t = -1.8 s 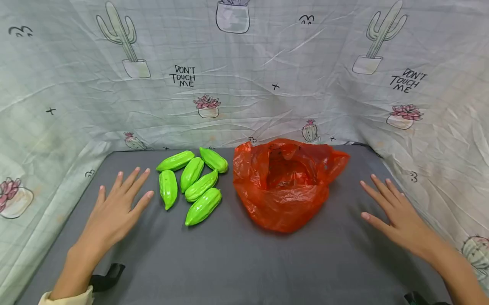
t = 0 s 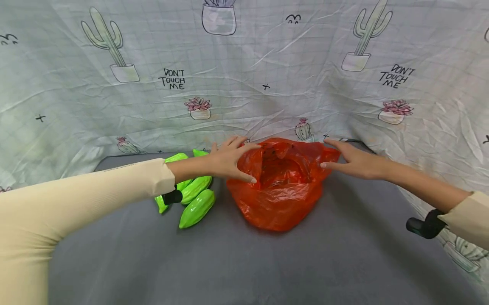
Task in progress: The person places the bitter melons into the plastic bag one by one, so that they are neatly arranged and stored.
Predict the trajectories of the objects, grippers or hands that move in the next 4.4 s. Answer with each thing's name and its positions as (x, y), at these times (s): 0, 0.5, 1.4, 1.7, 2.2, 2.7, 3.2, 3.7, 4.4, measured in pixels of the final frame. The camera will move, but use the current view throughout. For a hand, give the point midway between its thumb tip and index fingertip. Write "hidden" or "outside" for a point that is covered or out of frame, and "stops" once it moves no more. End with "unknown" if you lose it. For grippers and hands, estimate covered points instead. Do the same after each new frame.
red plastic bag: (277, 184) (275, 185) (274, 193) (275, 198) (275, 197) (275, 191) stops
left hand: (257, 163) (260, 175) (255, 185) (263, 191) (256, 194) (249, 186) (250, 185) (217, 175) (172, 198)
right hand: (322, 152) (307, 168) (303, 178) unknown

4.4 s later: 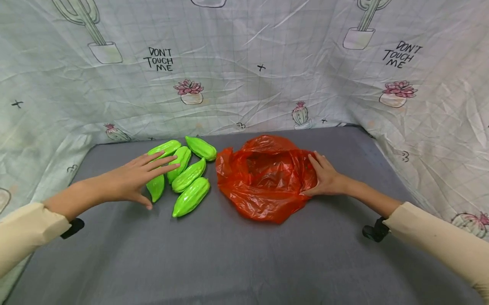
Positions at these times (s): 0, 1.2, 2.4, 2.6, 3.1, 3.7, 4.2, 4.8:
green bitter melon: (155, 185) (159, 186) (193, 165) (195, 163) (206, 164) (235, 162) (262, 161) (272, 156)
left hand: (163, 189) (154, 186) (191, 168) (195, 165) (210, 164) (238, 163) (268, 161) (278, 157)

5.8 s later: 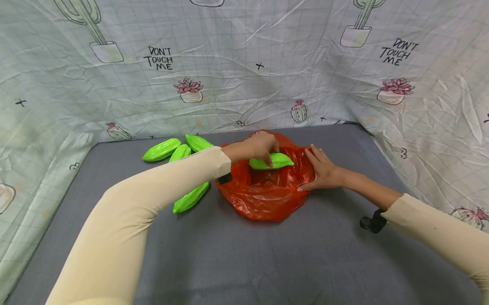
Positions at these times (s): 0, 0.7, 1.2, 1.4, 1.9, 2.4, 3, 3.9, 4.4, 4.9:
left hand: (275, 160) (272, 164) (265, 150) (240, 149) (176, 164) (167, 172) (181, 193) (187, 207) (186, 203) (193, 203)

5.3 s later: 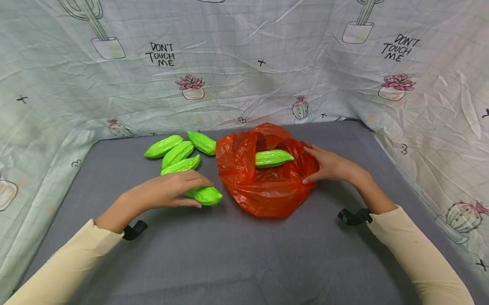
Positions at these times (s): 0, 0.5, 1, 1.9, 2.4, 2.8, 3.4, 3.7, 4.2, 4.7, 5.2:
red plastic bag: (265, 170) (265, 171) (266, 170) (266, 171) (266, 171) (266, 169) (258, 169) (257, 169) (257, 169) (255, 171) (255, 173)
green bitter melon: (201, 194) (213, 194) (235, 182) (276, 162) (277, 166) (269, 159) (253, 159) (254, 160) (258, 165) (257, 171) (260, 181)
left hand: (204, 200) (216, 199) (238, 186) (280, 164) (283, 166) (265, 162) (252, 161) (255, 163) (263, 169) (262, 174) (267, 185)
right hand: (302, 164) (301, 166) (301, 165) (299, 164) (302, 164) (300, 165) (297, 161) (296, 160) (294, 165) stops

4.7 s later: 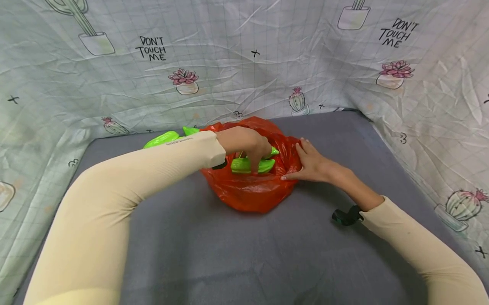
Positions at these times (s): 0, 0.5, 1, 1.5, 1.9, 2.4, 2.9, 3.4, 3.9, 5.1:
green bitter melon: (253, 165) (256, 176) (255, 162) (259, 163) stops
left hand: (257, 169) (263, 179) (261, 164) (265, 165) (265, 169) (257, 135) (183, 142) (168, 150) (174, 163) (182, 171)

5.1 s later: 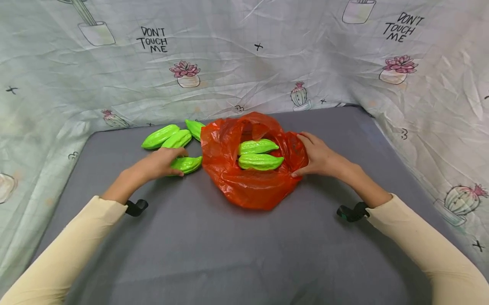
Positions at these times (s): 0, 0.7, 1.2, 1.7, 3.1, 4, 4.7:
green bitter melon: (183, 165) (184, 165) (184, 166) (181, 163) (177, 147) (176, 142) (184, 129)
left hand: (183, 165) (183, 167) (184, 167) (183, 165) (178, 150) (176, 146) (186, 132)

